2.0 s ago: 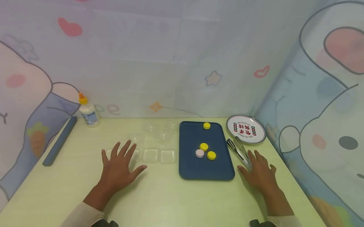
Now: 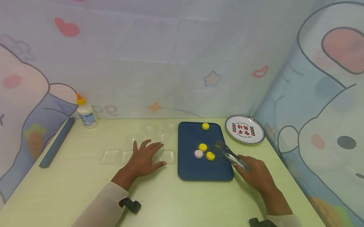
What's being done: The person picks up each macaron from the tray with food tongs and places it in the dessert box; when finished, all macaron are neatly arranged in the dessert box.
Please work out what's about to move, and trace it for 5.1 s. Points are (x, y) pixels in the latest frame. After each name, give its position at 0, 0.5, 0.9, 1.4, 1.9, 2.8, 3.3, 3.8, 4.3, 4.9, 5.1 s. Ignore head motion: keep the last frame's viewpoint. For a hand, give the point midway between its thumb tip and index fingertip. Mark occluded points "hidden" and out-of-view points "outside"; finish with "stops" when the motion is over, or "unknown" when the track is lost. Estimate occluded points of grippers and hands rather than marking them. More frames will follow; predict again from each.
metal food tongs: (239, 163) (235, 164) (233, 165) (234, 163) (230, 159) (200, 155) (191, 157) (190, 158) (192, 157) (209, 155) (214, 156)
yellow macaron: (210, 156) (210, 156) (212, 154) (213, 152) (210, 147) (180, 148) (170, 150) (169, 154) stops
right hand: (232, 157) (229, 160) (227, 160) (227, 159) (225, 156) (196, 153) (187, 154) (186, 155) (188, 154) (204, 152) (209, 151)

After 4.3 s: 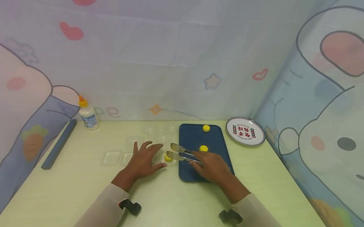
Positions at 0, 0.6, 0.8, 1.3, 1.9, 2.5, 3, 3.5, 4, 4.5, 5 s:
metal food tongs: (193, 158) (210, 157) (215, 157) (225, 155) (226, 157) (225, 157) (223, 156) (210, 154) (194, 155) (180, 156) (174, 158)
yellow macaron: (204, 149) (204, 149) (204, 149) (204, 149) (204, 149) (206, 148) (204, 145) (190, 143) (174, 147) (160, 148) (152, 152)
left hand: (164, 152) (152, 151) stops
right hand: (189, 155) (205, 153) (210, 153) (220, 151) (220, 153) (219, 154) (218, 152) (206, 152) (190, 154) (177, 155) (170, 155)

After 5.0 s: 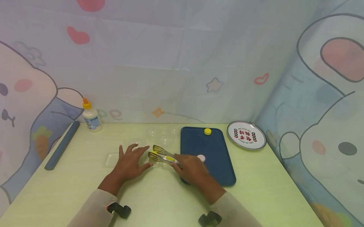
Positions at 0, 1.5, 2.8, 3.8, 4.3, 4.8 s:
metal food tongs: (175, 160) (188, 153) (219, 142) (218, 142) (209, 143) (196, 149)
yellow macaron: (208, 132) (208, 132) (209, 132) (209, 131) (197, 131) (181, 136)
left hand: (152, 152) (138, 152) (134, 154) stops
right hand: (171, 157) (184, 150) (215, 142) (214, 142) (205, 144) (191, 147)

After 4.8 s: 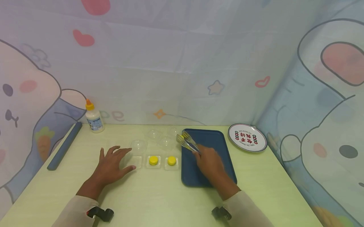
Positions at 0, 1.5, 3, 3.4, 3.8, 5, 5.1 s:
metal food tongs: (197, 151) (158, 161) (174, 158) (188, 161) (206, 162) (225, 167) (225, 167)
yellow macaron: (182, 137) (137, 155) (134, 160) stops
right hand: (193, 149) (156, 161) (170, 154) (183, 157) (201, 158) (218, 162) (218, 162)

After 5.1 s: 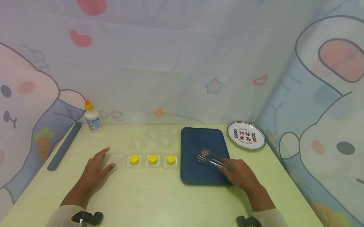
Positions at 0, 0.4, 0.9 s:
metal food tongs: (224, 165) (222, 163) (209, 158)
pale pink macaron: (202, 158) (201, 154) (188, 150)
right hand: (217, 161) (215, 159) (205, 154)

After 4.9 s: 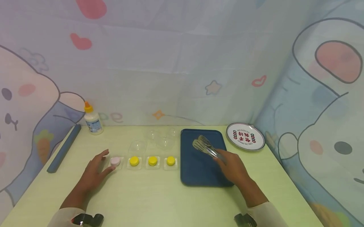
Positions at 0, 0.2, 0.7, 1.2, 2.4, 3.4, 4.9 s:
metal food tongs: (217, 156) (228, 158) (249, 158) (253, 163) stops
left hand: (115, 156) (115, 156) (115, 156) (115, 156) (115, 152) (144, 140) (158, 139)
right hand: (212, 152) (222, 154) (240, 155) (245, 158) (243, 156) (199, 143) (171, 142)

